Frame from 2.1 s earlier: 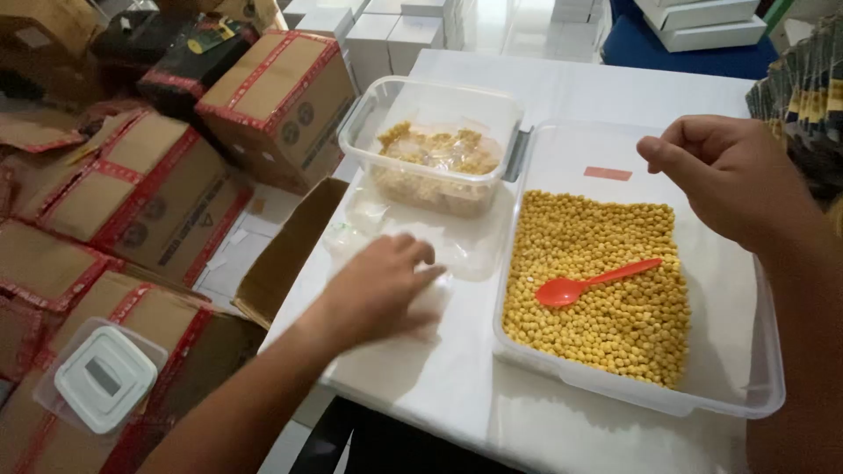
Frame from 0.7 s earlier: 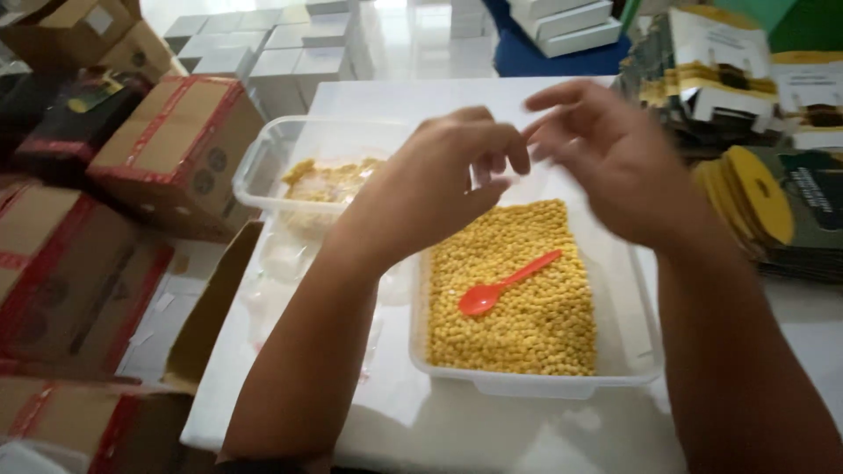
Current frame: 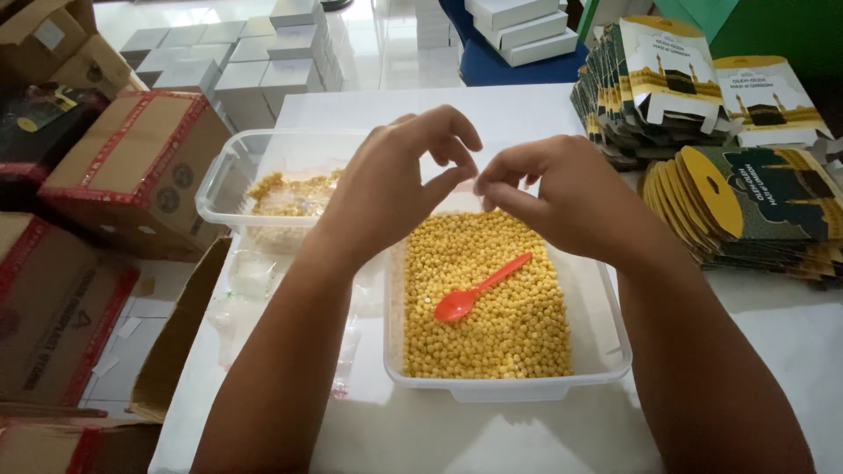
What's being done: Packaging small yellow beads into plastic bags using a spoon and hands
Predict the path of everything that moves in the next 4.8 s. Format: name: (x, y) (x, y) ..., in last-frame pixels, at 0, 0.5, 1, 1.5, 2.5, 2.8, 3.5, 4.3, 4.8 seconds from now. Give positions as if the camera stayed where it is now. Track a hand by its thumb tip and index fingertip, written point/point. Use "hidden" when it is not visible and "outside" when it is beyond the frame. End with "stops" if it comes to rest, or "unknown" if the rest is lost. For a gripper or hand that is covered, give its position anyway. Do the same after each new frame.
orange plastic spoon: (478, 290) (478, 290) (478, 290) (478, 290) (478, 290) (478, 290) (478, 290) (478, 322) (471, 314)
small clear zip bag: (472, 182) (477, 176) (479, 179) (480, 176) (487, 174) (490, 173) (474, 163) stops
left hand: (472, 174)/(471, 155) (497, 166)/(476, 196) (477, 162)/(468, 182) (476, 176)/(458, 196) (500, 189)/(496, 158) (510, 196)/(502, 164) (490, 169)/(484, 153) (489, 177)/(480, 154) (489, 177)/(480, 154)
right hand: (485, 188)/(479, 208) (472, 177)/(481, 196) (482, 168)/(487, 185) (496, 185)/(504, 200) (482, 154)/(521, 188) (486, 157)/(520, 189) (480, 243)/(476, 248) (494, 311)/(499, 311) (475, 291)/(481, 308)

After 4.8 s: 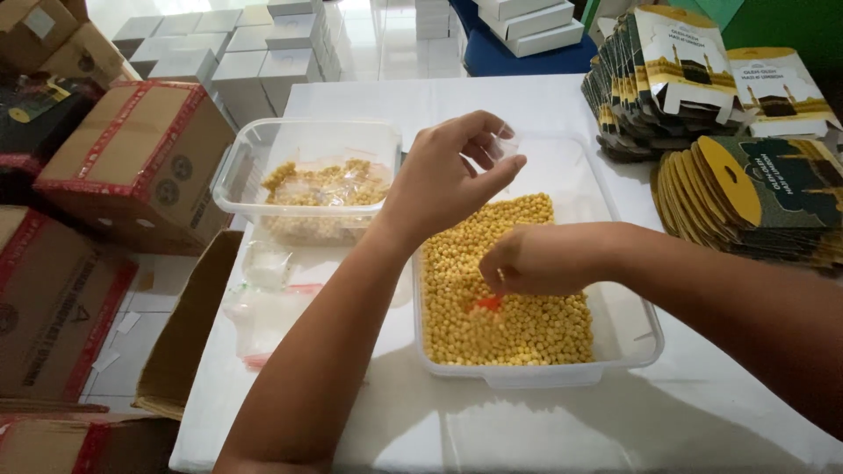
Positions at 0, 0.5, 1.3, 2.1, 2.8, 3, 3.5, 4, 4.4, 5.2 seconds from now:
orange plastic spoon: (493, 302) (521, 242) (587, 158) (585, 155) (514, 306) (507, 306) (561, 218) (585, 149) (573, 149) (500, 270)
small clear zip bag: (502, 151) (504, 161) (503, 179) (504, 182) (504, 154) (503, 142) (503, 167) (506, 179) (512, 179) (494, 134)
left hand: (520, 162)/(508, 139) (522, 172)/(520, 149) (531, 201)/(525, 163) (527, 204)/(527, 168) (520, 150)/(518, 128) (520, 140)/(515, 111) (524, 176)/(527, 153) (535, 191)/(526, 163) (535, 196)/(526, 169) (517, 137)/(507, 110)
right hand: (496, 279)/(502, 296) (547, 228)/(542, 236) (615, 146)/(610, 153) (611, 141)/(613, 155) (521, 290)/(540, 291) (519, 284)/(530, 291) (585, 208)/(590, 220) (610, 139)/(618, 150) (614, 126)/(630, 142) (506, 252)/(516, 262)

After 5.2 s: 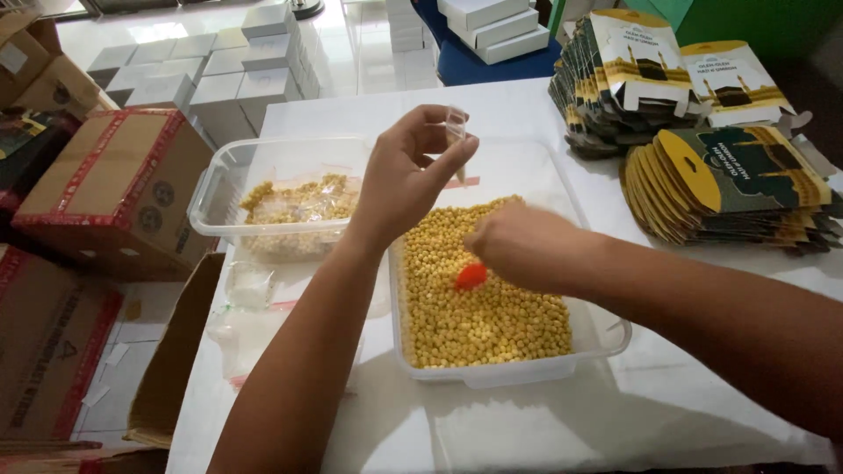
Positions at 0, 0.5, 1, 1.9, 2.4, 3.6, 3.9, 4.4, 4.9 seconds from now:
orange plastic spoon: (476, 273) (474, 307) (555, 173) (549, 157) (543, 159) (482, 271) stops
small clear zip bag: (456, 142) (453, 143) (468, 177) (476, 186) (474, 183) (469, 162) (476, 169) (481, 172) (477, 162)
left hand: (477, 143)/(467, 118) (477, 145)/(468, 121) (489, 189)/(483, 165) (499, 199)/(491, 171) (497, 190)/(488, 172) (468, 131)/(469, 138) (467, 136)/(467, 153) (471, 143)/(473, 154) (460, 135)/(465, 148)
right hand: (481, 254)/(492, 263) (490, 291)/(494, 299) (582, 166)/(593, 169) (571, 146)/(596, 153) (563, 152)/(588, 162) (482, 129)/(483, 141) (485, 137)/(485, 144) (481, 140)/(479, 146) (496, 127)/(492, 136)

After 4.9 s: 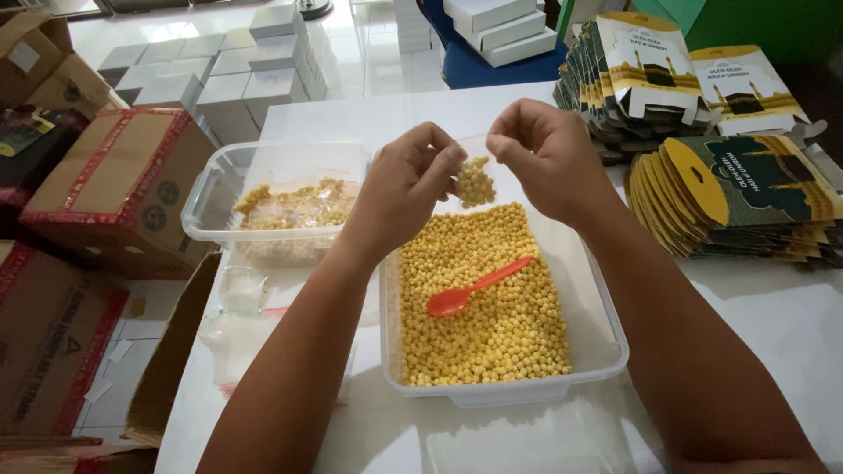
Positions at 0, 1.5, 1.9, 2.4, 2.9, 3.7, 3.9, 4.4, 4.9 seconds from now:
small clear zip bag: (474, 175) (477, 183) (472, 177) (472, 173) (482, 182) (460, 174) (341, 122) (331, 176) (331, 176)
left hand: (456, 148)/(461, 160) (457, 156)/(459, 173) (448, 149)/(455, 165) (450, 146)/(456, 163) (464, 156)/(462, 167) (443, 143)/(446, 159) (310, 90)/(320, 106) (288, 318)/(317, 306) (307, 404)/(294, 405)
right hand: (494, 140)/(491, 148) (478, 152)/(476, 157) (482, 143)/(481, 146) (489, 140)/(484, 147) (483, 149)/(487, 159) (482, 144)/(488, 158) (505, 120)/(520, 142) (493, 135)/(511, 152) (497, 134)/(516, 153)

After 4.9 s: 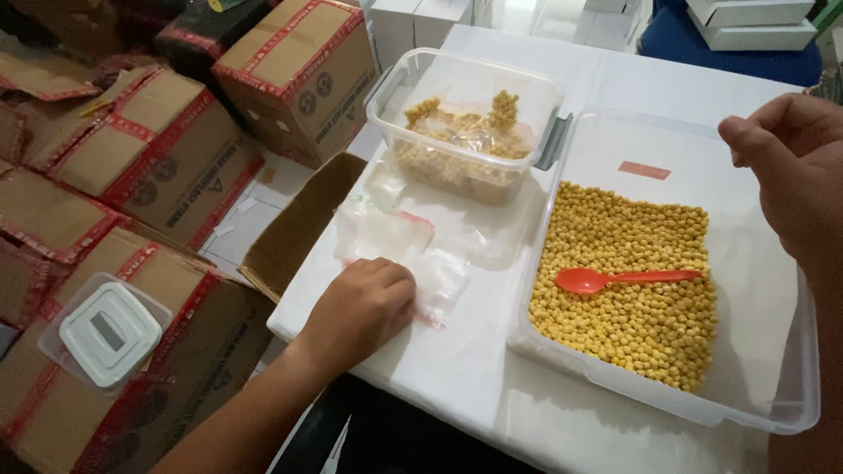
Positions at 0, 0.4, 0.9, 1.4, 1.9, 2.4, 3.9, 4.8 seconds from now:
small clear zip bag: (428, 283) (428, 233) (683, 128) (426, 263) (495, 156) (731, 106) (698, 141) (702, 136)
left hand: (412, 308)/(402, 304) (457, 224)/(443, 224) (701, 132)/(686, 138) (404, 272)/(407, 273) (491, 154)/(498, 154) (714, 88)/(728, 10) (714, 122)/(695, 145) (714, 110)/(710, 135)
right hand: (728, 119)/(742, 148) (718, 124)/(739, 151) (697, 171)/(706, 169) (662, 172)/(668, 176) (661, 182)/(666, 176) (750, 107)/(751, 128) (708, 135)/(698, 153) (711, 129)/(703, 139)

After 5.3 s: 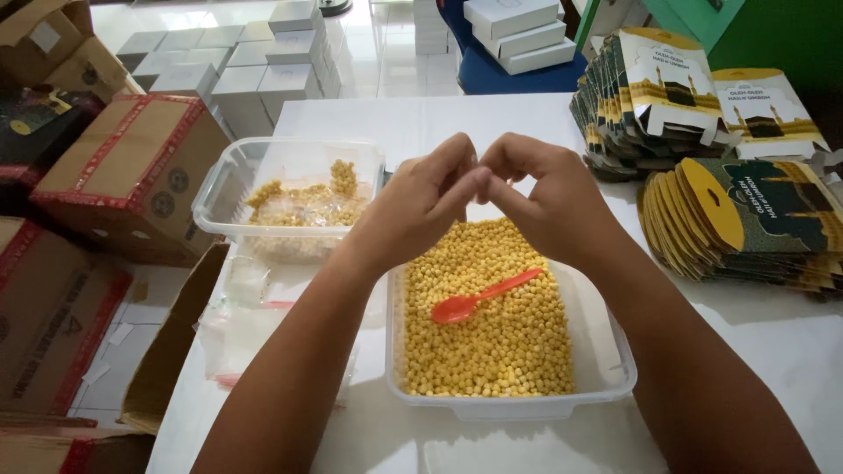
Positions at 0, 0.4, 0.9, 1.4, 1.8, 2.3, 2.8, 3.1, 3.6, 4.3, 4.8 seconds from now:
orange plastic spoon: (482, 296) (482, 296) (482, 296) (482, 296) (482, 296) (482, 296) (482, 296) (482, 296) (469, 303) (459, 314) (478, 292)
left hand: (486, 172)/(480, 189) (475, 175)/(475, 191) (474, 180)/(479, 190) (482, 196)/(482, 191) (489, 201)/(501, 149) (493, 200)/(502, 149) (498, 208)/(509, 176) (487, 189)/(491, 150) (482, 191)/(478, 159) (483, 196)/(480, 165) (481, 201)/(483, 173)
right hand: (473, 177)/(474, 187) (480, 179)/(487, 188) (478, 181)/(488, 194) (493, 179)/(499, 193) (491, 166)/(494, 186) (493, 166)/(498, 186) (482, 161)/(508, 194) (514, 147)/(502, 173) (492, 286)/(495, 289) (469, 300)/(482, 309) (496, 273)/(508, 284)

